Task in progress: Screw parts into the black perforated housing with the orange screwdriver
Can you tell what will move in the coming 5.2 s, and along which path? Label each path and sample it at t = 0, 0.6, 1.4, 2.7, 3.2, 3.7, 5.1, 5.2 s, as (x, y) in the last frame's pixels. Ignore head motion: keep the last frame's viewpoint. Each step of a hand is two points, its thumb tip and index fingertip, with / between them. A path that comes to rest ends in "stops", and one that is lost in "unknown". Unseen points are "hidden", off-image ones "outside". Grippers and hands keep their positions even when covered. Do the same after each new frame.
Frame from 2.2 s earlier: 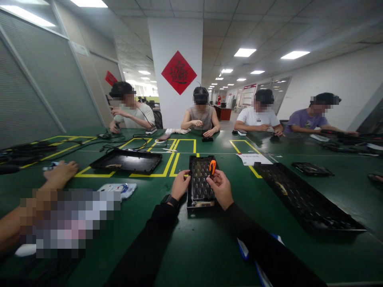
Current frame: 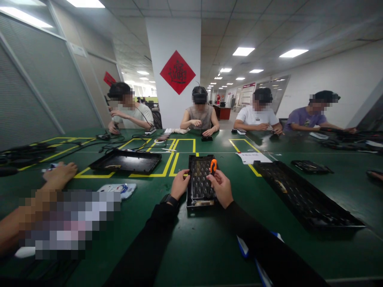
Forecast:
left hand: (189, 175)/(190, 171) (189, 175)/(190, 171) (189, 176)/(190, 171) (189, 176)/(190, 171) (189, 175)/(190, 171) (189, 176)/(190, 171) (202, 177)/(207, 191) (203, 178)/(208, 193)

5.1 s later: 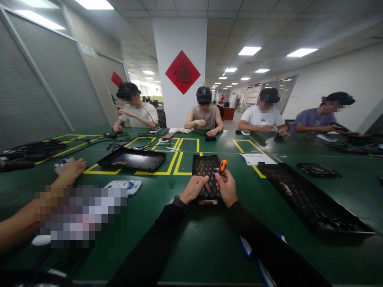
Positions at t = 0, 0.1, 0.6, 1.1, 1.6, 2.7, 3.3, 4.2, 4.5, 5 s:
orange screwdriver: (221, 168) (222, 168) (228, 170) (234, 170) (229, 171) (231, 172) (229, 172) (229, 172) (225, 173) (223, 173)
left hand: (207, 176)/(211, 190) (208, 177)/(212, 192) (205, 174)/(208, 181) (207, 178)/(198, 185) (206, 178)/(197, 186) (207, 178)/(205, 177) (209, 181)/(207, 185) (208, 182)/(208, 184) (208, 183)/(207, 186) (208, 182)/(205, 188)
right hand: (218, 174)/(218, 171) (218, 174)/(218, 170) (223, 173)/(224, 168) (231, 167)/(231, 167) (226, 170)/(226, 168) (236, 166)/(235, 167) (231, 168)/(230, 169) (231, 168)/(231, 169) (220, 173)/(221, 170) (217, 175)/(214, 173)

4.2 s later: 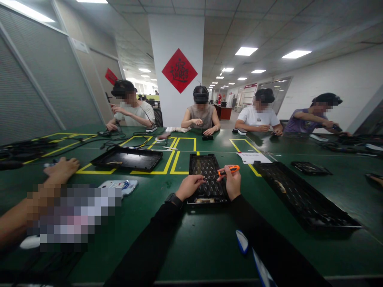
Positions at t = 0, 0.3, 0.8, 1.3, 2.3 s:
right hand: (227, 166)/(227, 168) (216, 172)/(217, 169) (213, 174)/(210, 172) (219, 171)/(216, 172) (219, 172)/(216, 178)

